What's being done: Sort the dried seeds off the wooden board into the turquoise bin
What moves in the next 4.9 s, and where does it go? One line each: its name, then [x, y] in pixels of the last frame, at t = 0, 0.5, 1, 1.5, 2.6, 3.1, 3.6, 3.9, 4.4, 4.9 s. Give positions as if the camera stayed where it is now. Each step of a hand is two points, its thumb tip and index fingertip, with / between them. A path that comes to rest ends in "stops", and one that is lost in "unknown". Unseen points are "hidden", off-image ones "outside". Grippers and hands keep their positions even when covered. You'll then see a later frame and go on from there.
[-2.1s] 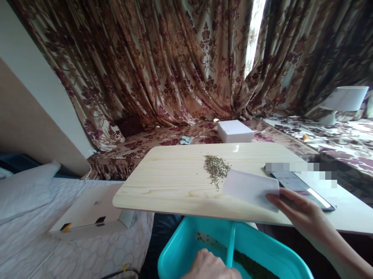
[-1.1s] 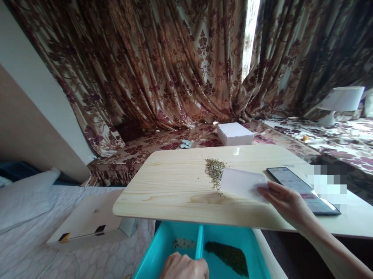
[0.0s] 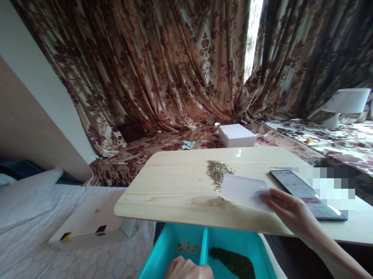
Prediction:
white plastic scraper: [245, 191] [251, 191] [246, 196] [249, 197] [245, 190] [245, 190] [248, 193] [243, 191] [250, 199] [246, 201]
turquoise divided bin: [204, 257] [203, 262] [203, 262] [202, 262] [201, 265] stops
left hand: outside [202, 278]/outside [203, 278]/outside outside outside outside [201, 278]/outside [200, 278]/outside [199, 276]/outside [197, 278]/outside
right hand: [258, 195]/[259, 196] [263, 196]/[262, 194] [261, 201]/[259, 202] [264, 203]/[263, 203] [258, 193]/[257, 194] [258, 194]/[257, 196] [262, 197]/[260, 197] [257, 194]/[258, 197] [264, 203]/[261, 202] [261, 205]/[259, 204]

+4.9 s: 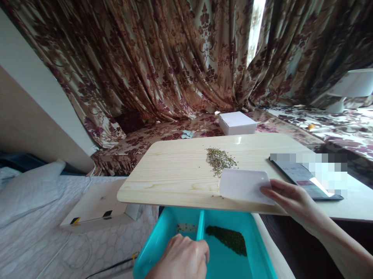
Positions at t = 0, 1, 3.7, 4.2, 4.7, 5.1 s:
white plastic scraper: [246, 186] [235, 189] [256, 172] [255, 174] [255, 169] [251, 168]
turquoise divided bin: [200, 245] [196, 244] hidden hidden [217, 239] [215, 256]
right hand: [261, 189]/[258, 189] [249, 191]/[248, 195] [272, 179]/[267, 176] [273, 179]/[268, 179] [270, 173]/[267, 172] [264, 172]/[261, 170]

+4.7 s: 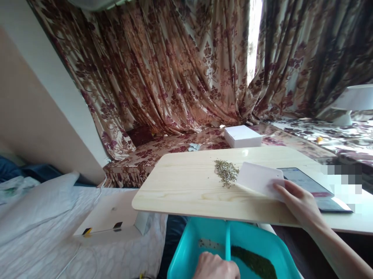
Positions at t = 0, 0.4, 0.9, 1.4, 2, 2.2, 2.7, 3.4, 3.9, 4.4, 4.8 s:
white plastic scraper: [261, 181] [257, 180] [252, 182] [252, 184] [252, 183] [250, 184] [251, 184] [252, 185] [252, 188] [258, 194] [255, 189]
turquoise divided bin: [228, 253] [228, 268] [228, 269] [224, 265] [224, 263] [224, 263] [223, 262] [221, 261] [216, 256] [215, 247] [215, 249]
left hand: [229, 278]/outside [229, 267]/outside [229, 266]/outside [225, 263]/[233, 276] [223, 263]/[232, 275] [223, 263]/[232, 275] [223, 262]/[232, 275] [221, 263]/[229, 275] [215, 257]/[224, 268] stops
right hand: [274, 184]/[272, 183] [270, 184]/[267, 182] [265, 185]/[262, 184] [266, 186]/[263, 185] [263, 186]/[262, 186] [262, 186]/[262, 189] [264, 187]/[261, 185] [265, 187]/[261, 186] [265, 188]/[261, 187] [271, 194]/[268, 192] [268, 193]/[268, 192]

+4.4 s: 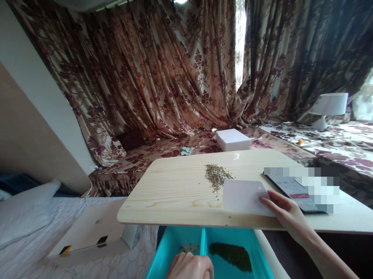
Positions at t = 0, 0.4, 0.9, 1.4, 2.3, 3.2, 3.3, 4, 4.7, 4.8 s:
white plastic scraper: [247, 197] [243, 192] [234, 189] [226, 196] [228, 208] hidden hidden [240, 194] [234, 207] [238, 194]
turquoise divided bin: [205, 256] [204, 258] [201, 257] [196, 258] [186, 262] [241, 267] [241, 267] [240, 267] [239, 263] [238, 261]
left hand: [203, 270]/outside [203, 270]/outside [200, 270]/[209, 278] [194, 268]/[205, 277] [185, 269]/[195, 278] outside outside outside stops
right hand: [258, 197]/[255, 194] [255, 196]/[255, 195] [245, 192]/[245, 193] [237, 197]/[237, 199] [241, 207]/[241, 209] unknown

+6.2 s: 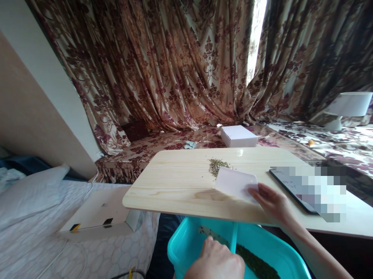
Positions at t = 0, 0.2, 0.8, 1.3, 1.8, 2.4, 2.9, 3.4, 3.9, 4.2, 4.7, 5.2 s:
white plastic scraper: [237, 184] [235, 186] [248, 183] [242, 178] [239, 180] [242, 185] [235, 183] [237, 185] [241, 186] [239, 186] [234, 185] [238, 191]
turquoise divided bin: [233, 252] [233, 251] [209, 248] [203, 247] [197, 250] [195, 251] [196, 250] [196, 251] [196, 252] [194, 252] stops
left hand: outside [234, 276]/[230, 278] [214, 273]/[214, 278] [202, 263]/[209, 271] [196, 259]/[204, 266] [195, 259]/[201, 264] [195, 257]/[203, 265] [195, 258]/[203, 266] [196, 257]/[203, 264] [193, 257]/[201, 264] stops
right hand: [247, 189]/[248, 189] [244, 191]/[244, 192] [258, 189]/[259, 188] [250, 183]/[249, 184] [250, 183]/[249, 186] [253, 188]/[252, 189] [245, 185]/[244, 185] [247, 187]/[247, 188] [251, 189]/[251, 190] [249, 190]/[249, 190] [245, 186]/[244, 187] [249, 192]/[249, 192]

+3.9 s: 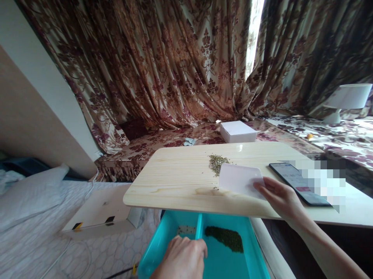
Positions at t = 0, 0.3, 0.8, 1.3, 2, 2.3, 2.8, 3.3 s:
white plastic scraper: [241, 181] [240, 181] [235, 179] [239, 185] [233, 186] [234, 192] [229, 185] [242, 213]
turquoise divided bin: [198, 246] [197, 246] [196, 244] [195, 244] [193, 242] [191, 241] [189, 244] [194, 244]
left hand: [198, 251]/[205, 257] [196, 251]/[204, 258] [194, 252]/[202, 257] [194, 250]/[202, 256] [191, 250]/[200, 256] [189, 250]/[197, 256] [187, 251]/[196, 255] [194, 257]/[201, 263]
right hand: [252, 183]/[251, 184] [250, 184]/[250, 184] [246, 181]/[245, 181] [249, 186]/[250, 186] [244, 188]/[245, 191] [246, 194]/[246, 193] [239, 186]/[240, 186] [260, 214]/[255, 213]

